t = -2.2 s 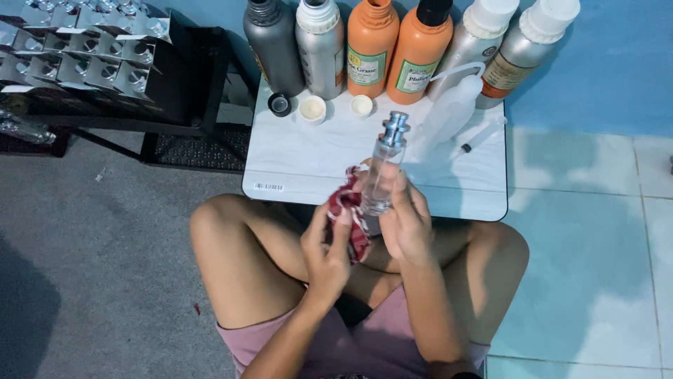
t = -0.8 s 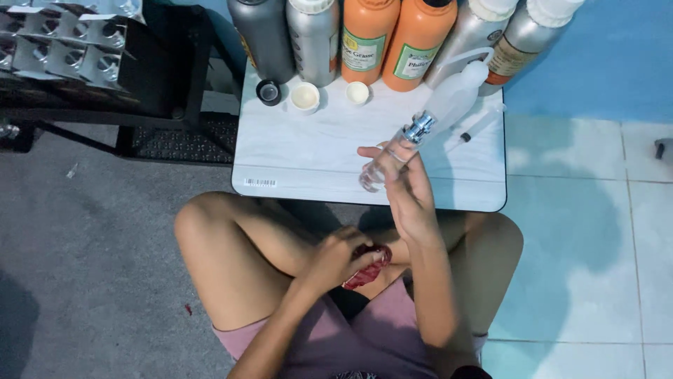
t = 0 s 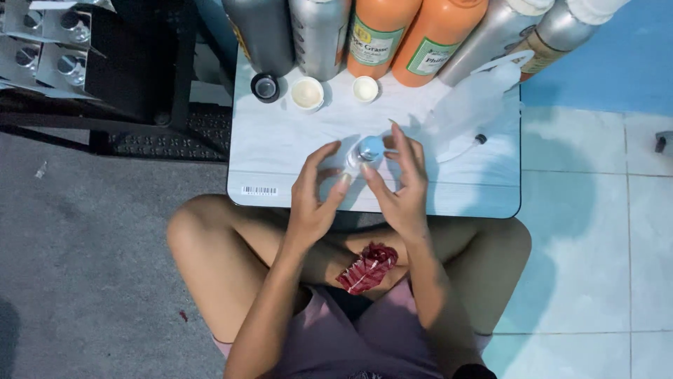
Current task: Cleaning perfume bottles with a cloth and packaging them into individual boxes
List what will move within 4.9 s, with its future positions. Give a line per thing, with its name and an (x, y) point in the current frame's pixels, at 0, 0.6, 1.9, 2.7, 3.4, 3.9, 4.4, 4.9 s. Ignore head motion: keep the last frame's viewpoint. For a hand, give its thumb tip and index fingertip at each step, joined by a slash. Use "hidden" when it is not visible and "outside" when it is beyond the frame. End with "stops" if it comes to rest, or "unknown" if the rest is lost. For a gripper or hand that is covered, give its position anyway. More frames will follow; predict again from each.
black perfume box with white flaps: hidden hidden hidden (149, 131) (83, 216) (259, 257) (390, 255) (431, 238)
left hand: (346, 178)/(334, 143) (339, 174)/(340, 149) (126, 160)/(103, 126) (135, 134)/(127, 129) (85, 241)/(75, 238) (218, 312)/(188, 281) (413, 315)/(392, 281) (423, 312)/(402, 257)
right hand: (365, 165)/(395, 126) (373, 183)/(375, 155) (148, 135)/(148, 133) (159, 133)/(166, 127) (104, 234)/(98, 209) (258, 301)/(241, 257) (378, 287)/(385, 246) (434, 285)/(413, 233)

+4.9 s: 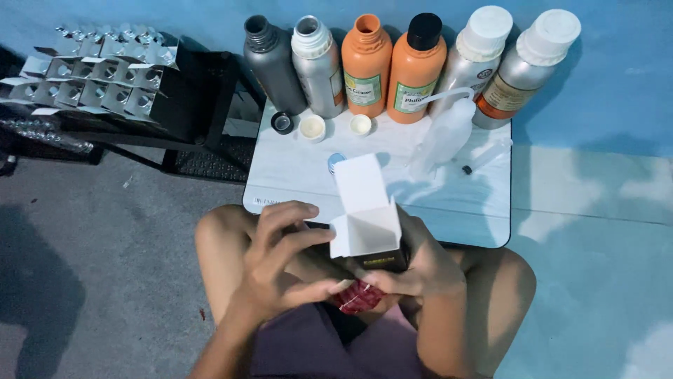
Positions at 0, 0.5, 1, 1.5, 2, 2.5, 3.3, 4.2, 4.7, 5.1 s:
black perfume box with white flaps: (371, 234) (347, 213) (345, 207) (347, 209) (345, 204) (395, 219) (373, 215) (369, 180) (290, 164) (317, 172)
left hand: (340, 283)/(329, 236) (330, 272)/(312, 230) (346, 225)/(342, 203) (350, 226)/(320, 174) (372, 254)/(359, 215) (348, 205)/(376, 159) (374, 198)/(358, 199) (313, 218)/(300, 142) (312, 189)/(295, 166) (320, 196)/(313, 174)
right hand: (367, 273)/(359, 230) (335, 249)/(362, 187) (351, 231)/(366, 207) (337, 225)/(358, 194) (354, 240)/(362, 200) (372, 247)/(372, 207) (380, 242)/(387, 194) (389, 208)/(383, 175) (339, 192)/(357, 173) (341, 185)/(342, 164)

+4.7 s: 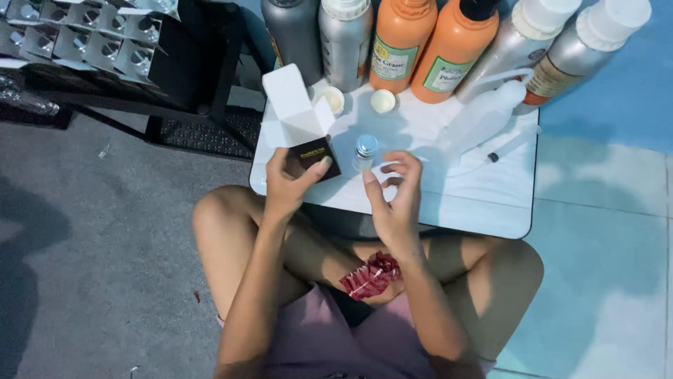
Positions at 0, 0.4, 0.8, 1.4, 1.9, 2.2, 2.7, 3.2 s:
clear glass perfume bottle: (364, 155) (371, 152) (396, 149) (407, 167) (382, 167) (371, 164) (355, 164) (341, 160)
black perfume box with white flaps: (306, 140) (339, 150) (351, 167) (354, 174) (346, 175) (344, 166) stops
left hand: (330, 169)/(312, 142) (342, 178)/(335, 153) (349, 187)/(346, 152) (351, 188)/(350, 151) (349, 179)/(342, 149) (343, 174)/(335, 148) (341, 175)/(330, 147) (339, 180)/(326, 147)
right hand: (368, 174)/(389, 154) (366, 166)/(370, 143) (383, 166)/(396, 142) (398, 185)/(429, 159) (381, 188)/(443, 166) (367, 186)/(403, 175) (353, 181)/(365, 166) (350, 181)/(357, 158)

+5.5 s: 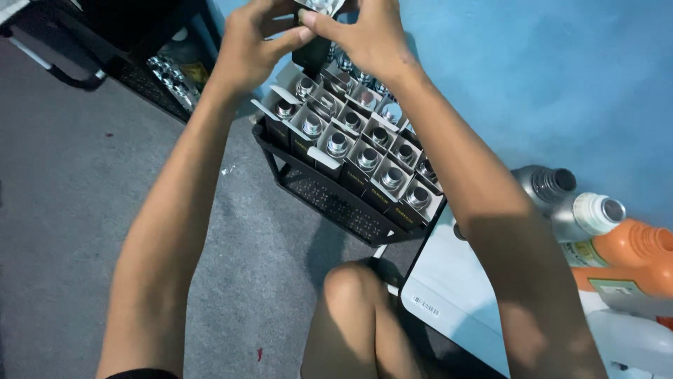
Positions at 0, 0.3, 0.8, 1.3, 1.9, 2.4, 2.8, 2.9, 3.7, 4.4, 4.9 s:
clear glass perfume bottle: (322, 4) outside (315, 17) (319, 41) (324, 67) hidden hidden hidden hidden hidden hidden
black perfume box with white flaps: (314, 32) (312, 29) (315, 36) (318, 61) stops
clear glass perfume bottle: hidden hidden hidden hidden (428, 109) (438, 109) (446, 108) (456, 111) (548, 312) (571, 355) (545, 350)
left hand: (312, 34)/outside (308, 30)/outside (312, 48)/(303, 25) (310, 70)/(306, 52) (320, 37)/(318, 35) (426, 111)/(407, 103) (454, 94)/(435, 91) (478, 85)/(457, 82) (556, 317)/(548, 279) (541, 378)/(545, 346) (541, 360)/(551, 337)

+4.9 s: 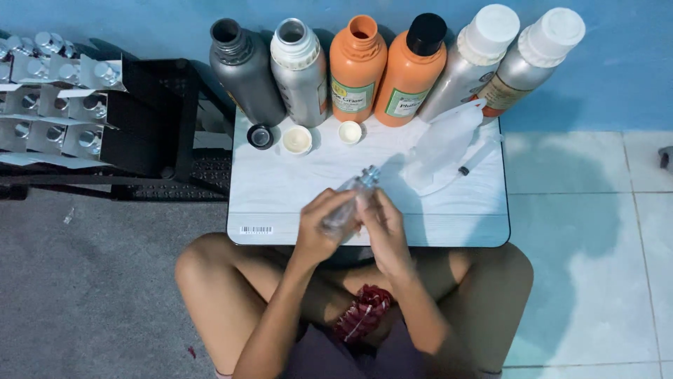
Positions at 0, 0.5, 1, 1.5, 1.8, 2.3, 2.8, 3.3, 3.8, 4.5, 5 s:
clear glass perfume bottle: (346, 207) (364, 207) (356, 217) (354, 187) (364, 186) (344, 214) (352, 205) (340, 213) (365, 216) (349, 196) (354, 222)
left hand: (362, 217)/(354, 192) (346, 229)/(359, 200) (343, 216)/(348, 230) (355, 215)/(354, 219) (359, 216)/(352, 216) (312, 239)/(349, 189) (363, 230)/(340, 177) (349, 221)/(343, 192) (364, 235)/(363, 205) (336, 210)/(328, 178) (333, 198)/(338, 211)
right hand: (366, 196)/(355, 204) (368, 204)/(369, 182) (384, 218)/(349, 194) (371, 219)/(364, 192) (361, 229)/(378, 185) (369, 215)/(357, 200) (378, 198)/(377, 179) (370, 206)/(364, 195) (367, 232)/(380, 197) (343, 223)/(355, 194) (351, 234)/(351, 210)

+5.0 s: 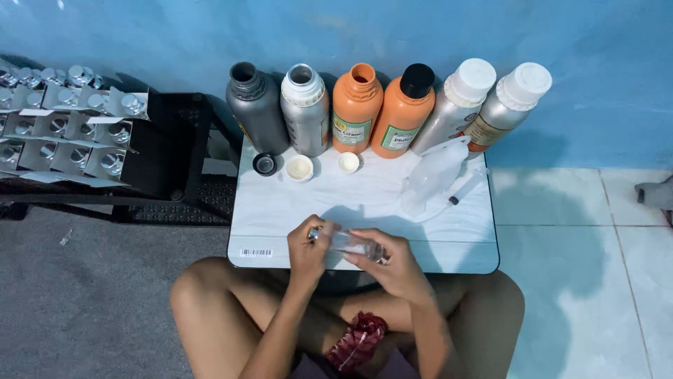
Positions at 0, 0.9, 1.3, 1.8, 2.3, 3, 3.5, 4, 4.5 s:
clear glass perfume bottle: (352, 244) (352, 234) (351, 233) (356, 228) (378, 217) (375, 214) (370, 211) stops
silver spray pump with tube: hidden hidden hidden hidden (302, 213) (333, 207) (335, 202) stops
left hand: (333, 221)/(337, 234) (315, 224)/(323, 192) (325, 213)/(327, 217) (325, 218)/(322, 205) (305, 209)/(299, 205) (346, 211)/(329, 196) (339, 211)/(331, 191) (341, 208)/(329, 191) (350, 209)/(323, 186)
right hand: (349, 256)/(350, 232) (343, 244)/(351, 223) (343, 242)/(350, 224) (351, 237)/(361, 219) (368, 226)/(385, 205) (364, 223)/(379, 202) (361, 219)/(372, 199) (361, 221)/(374, 199) (362, 225)/(380, 198)

